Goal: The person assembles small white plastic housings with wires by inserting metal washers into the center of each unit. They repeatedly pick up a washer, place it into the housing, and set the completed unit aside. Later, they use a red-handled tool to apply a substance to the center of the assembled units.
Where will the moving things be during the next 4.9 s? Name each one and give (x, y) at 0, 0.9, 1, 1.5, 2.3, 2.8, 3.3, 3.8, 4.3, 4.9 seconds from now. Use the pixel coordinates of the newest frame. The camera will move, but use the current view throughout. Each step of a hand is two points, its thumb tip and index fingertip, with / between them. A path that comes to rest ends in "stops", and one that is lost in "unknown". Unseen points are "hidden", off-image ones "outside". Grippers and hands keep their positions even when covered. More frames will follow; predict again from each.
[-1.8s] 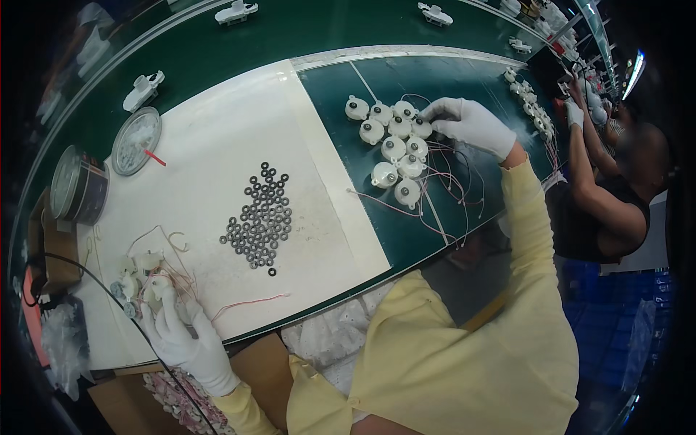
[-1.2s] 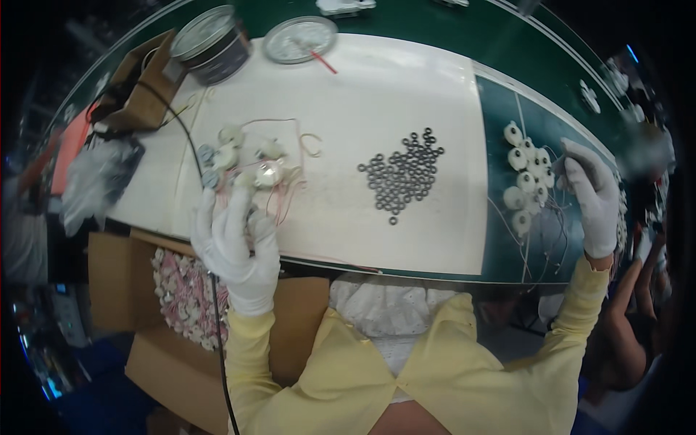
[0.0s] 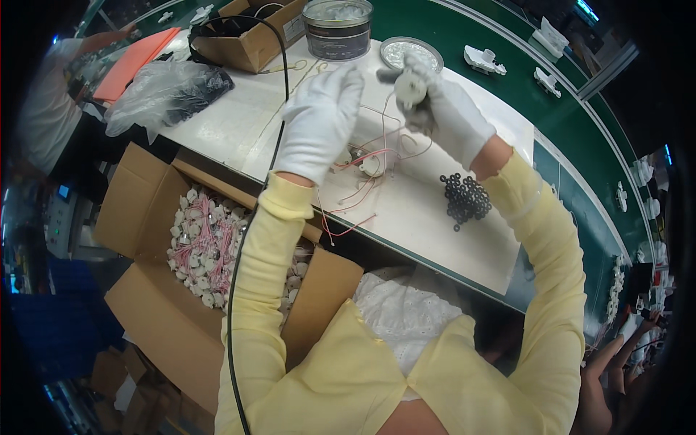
white round motor housing with wires: (410, 89) outside outside (452, 111) (491, 234) (490, 220) (483, 217) (490, 233) (489, 229) (492, 227)
white round motor housing with wires: hidden hidden hidden hidden (387, 226) (403, 231) stops
left hand: (360, 84)/(350, 70) (380, 124)/(384, 110) (389, 132)/(394, 119) (425, 121)/(407, 110) (372, 228)/(406, 192) (395, 240)/(412, 196) (401, 241)/(414, 209) stops
right hand: (408, 58)/(378, 79) outside outside (645, 200)/(614, 189) (493, 243)/(493, 221) (492, 226)/(487, 206) (487, 227)/(483, 203) (500, 241)/(495, 225) (492, 246)/(493, 228) (497, 239)/(492, 215)

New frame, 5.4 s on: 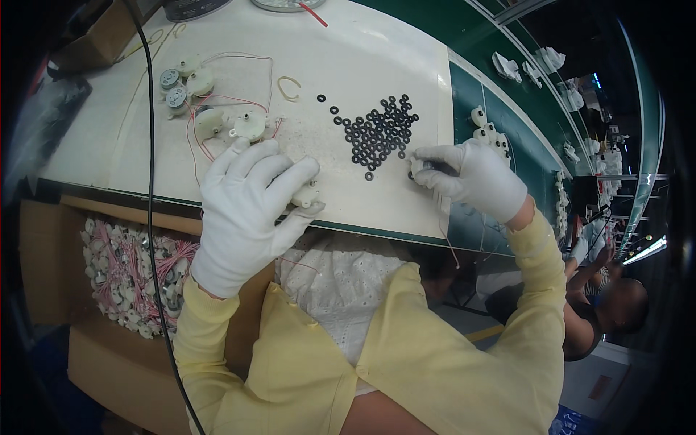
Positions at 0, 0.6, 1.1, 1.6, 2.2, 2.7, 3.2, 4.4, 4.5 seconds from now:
white round motor housing with wires: (420, 167) (423, 166) (427, 169) (427, 187) (427, 183) (437, 213) (443, 200) (441, 217) (440, 217)
white round motor housing with wires: (306, 194) (307, 195) (306, 195) (307, 196) (303, 192) (298, 193) (293, 189) stops
left hand: (307, 205)/(310, 163) (307, 206)/(311, 162) (306, 206)/(312, 162) (307, 210)/(312, 164) (304, 202)/(311, 160) (303, 202)/(305, 161) (298, 202)/(302, 161) (290, 197)/(298, 160) (292, 199)/(298, 160)
right hand: (427, 182)/(423, 161) (422, 167)/(418, 155) (422, 152)/(421, 158) (422, 189)/(435, 180) (425, 188)/(426, 175) (446, 221)/(446, 190) (441, 206)/(449, 185) (446, 214)/(446, 207) (445, 215)/(443, 208)

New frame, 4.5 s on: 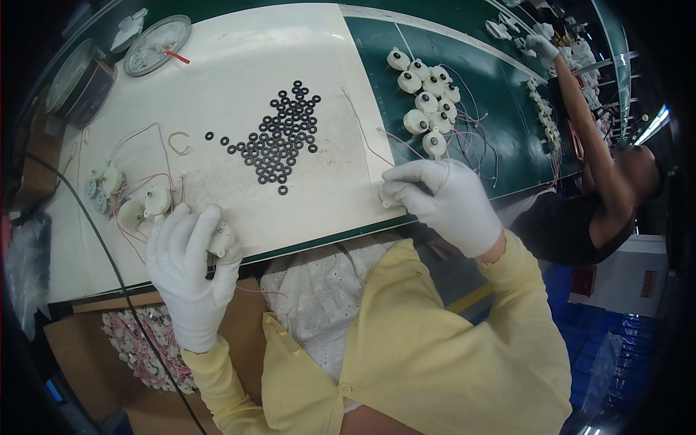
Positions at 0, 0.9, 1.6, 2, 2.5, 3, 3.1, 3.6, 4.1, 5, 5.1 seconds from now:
white round motor housing with wires: (391, 194) (388, 195) (486, 117) (460, 114) (460, 117) (460, 117) (460, 117) (460, 117) (460, 117) hidden hidden
white round motor housing with wires: (222, 239) (220, 241) (221, 244) (216, 245) (215, 249) (203, 255) (203, 255) (216, 245) (224, 244) (231, 245) (231, 245)
white round motor housing with wires: hidden hidden hidden hidden hidden (456, 64) (456, 64) (450, 64) (522, 24) (339, 88) (336, 92)
left hand: (229, 243)/(212, 210) (229, 244)/(211, 210) (237, 248)/(209, 211) (230, 247)/(210, 217) (224, 247)/(208, 218) (219, 253)/(192, 230) (218, 250)/(191, 228) (225, 244)/(207, 220) (232, 243)/(212, 215) stops
right hand: (395, 190)/(391, 182) (403, 209)/(385, 180) (481, 130)/(481, 102) (465, 127)/(463, 100) (457, 152)/(457, 129) (480, 153)/(479, 131) (498, 131)/(496, 109) (457, 77)/(444, 54) (523, 23)/(501, 7) (336, 67)/(330, 77) (335, 70)/(328, 80)

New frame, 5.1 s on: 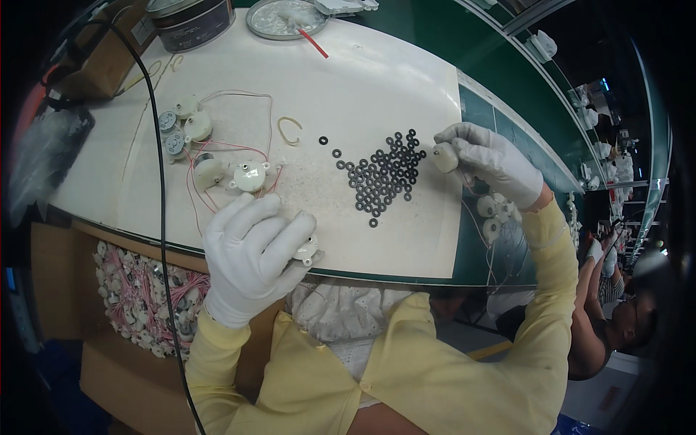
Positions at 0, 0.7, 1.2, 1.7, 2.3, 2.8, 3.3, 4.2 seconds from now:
white round motor housing with wires: (445, 158) (464, 166) (441, 161) (435, 149) (434, 149) (438, 133) (434, 145) (444, 160)
right hand: (453, 140)/(436, 139) (473, 160)/(456, 140) (450, 163)/(441, 149) (447, 155)/(432, 137) (443, 153)/(433, 141) (447, 137)/(438, 120) (443, 146)/(437, 131) (448, 164)/(445, 154)

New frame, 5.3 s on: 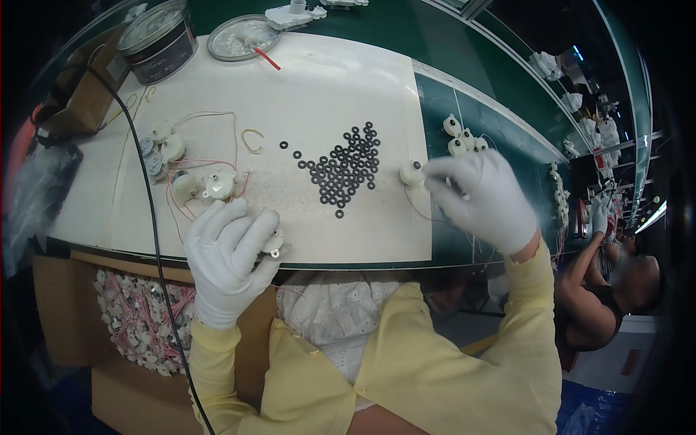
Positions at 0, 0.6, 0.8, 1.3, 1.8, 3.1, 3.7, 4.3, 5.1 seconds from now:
white round motor housing with wires: (272, 240) (269, 243) (267, 241) (273, 273) (400, 280) (394, 262) (401, 230) (423, 232) (408, 208)
white round motor housing with wires: (412, 174) (446, 131) stops
white round motor housing with wires: (220, 185) (220, 185) (220, 185) (220, 185) (220, 185) hidden (247, 194) stops
left hand: (276, 246)/(273, 216) (269, 250)/(270, 218) (268, 246)/(269, 216) (277, 261)/(276, 251) (412, 292)/(394, 251) (231, 170)/(226, 158) (260, 195)/(245, 167) (261, 194)/(246, 174) (259, 194)/(245, 173)
right hand: (432, 185)/(435, 171) (445, 128)/(457, 123) (450, 109)/(451, 98) (505, 127)/(479, 99) (411, 219)/(358, 266) (399, 260)/(381, 246) (389, 243)/(396, 205) (464, 227)/(437, 232) (411, 191)/(394, 188)

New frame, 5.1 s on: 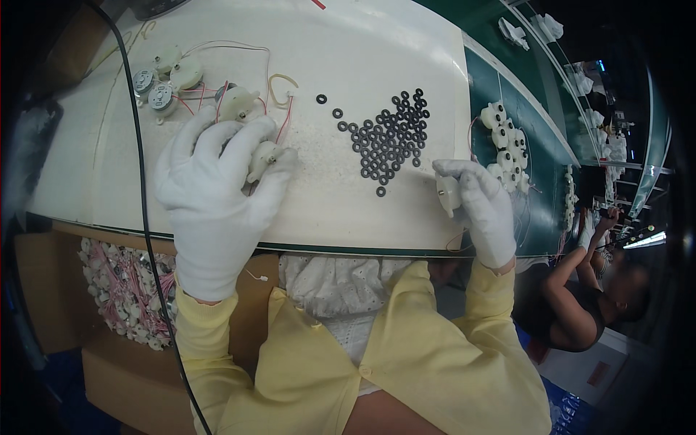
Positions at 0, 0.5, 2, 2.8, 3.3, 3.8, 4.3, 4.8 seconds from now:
white round motor housing with wires: (448, 194) (445, 182) (452, 170) (454, 207) (462, 148) (472, 164) (494, 151) (493, 154)
left hand: (280, 158)/(267, 130) (279, 156)/(264, 130) (272, 155)/(262, 124) (263, 154)/(257, 121) (268, 158)/(259, 125) (263, 156)/(258, 124) (265, 156)/(261, 123) (269, 160)/(263, 126)
right hand: (456, 176)/(433, 167) (447, 187)/(443, 159) (451, 191)/(453, 176) (433, 204)/(461, 187) (457, 147)/(471, 132) (475, 175)/(481, 162) (479, 155)/(494, 134) (479, 156)/(496, 158)

